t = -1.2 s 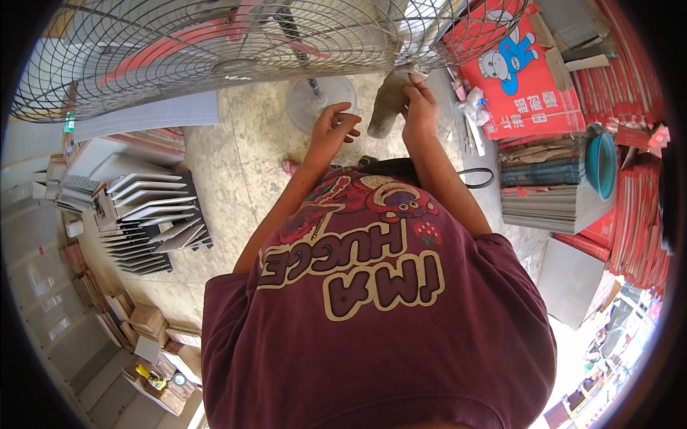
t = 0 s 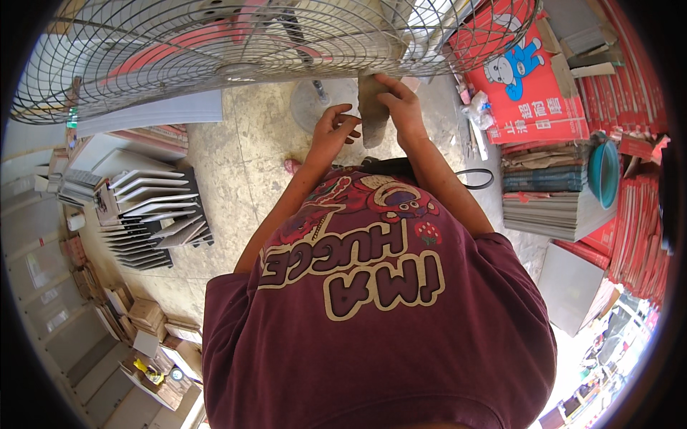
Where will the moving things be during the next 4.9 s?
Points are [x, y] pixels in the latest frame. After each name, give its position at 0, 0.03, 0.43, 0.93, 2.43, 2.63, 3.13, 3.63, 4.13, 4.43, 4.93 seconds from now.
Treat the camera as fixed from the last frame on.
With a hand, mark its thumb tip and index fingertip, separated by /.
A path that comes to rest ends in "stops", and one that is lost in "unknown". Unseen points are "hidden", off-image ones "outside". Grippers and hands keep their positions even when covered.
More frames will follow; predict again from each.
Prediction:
gray-brown cleaning cloth: [372, 109] [373, 109] [385, 99] [380, 100] [332, 108] [304, 102] [378, 88] [291, 104] [316, 86] [353, 93] [403, 80]
left hand: [354, 119]/[351, 108] [355, 119]/[351, 108] [357, 120]/[354, 109] [354, 121]/[351, 111] [322, 100]/[320, 98] [296, 89]/[292, 88] [373, 86]/[366, 75] [275, 80]/[277, 75] [312, 80]/[300, 70] [356, 69]/[343, 63] [401, 71]/[395, 60]
right hand: [380, 97]/[377, 77] [381, 97]/[378, 77] [399, 95]/[400, 73] [393, 95]/[392, 78] [358, 107]/[356, 82] [363, 106]/[362, 81] [362, 139]/[361, 128] [358, 141]/[353, 124] [360, 140]/[356, 125] [363, 141]/[360, 129] [363, 149]/[360, 136]

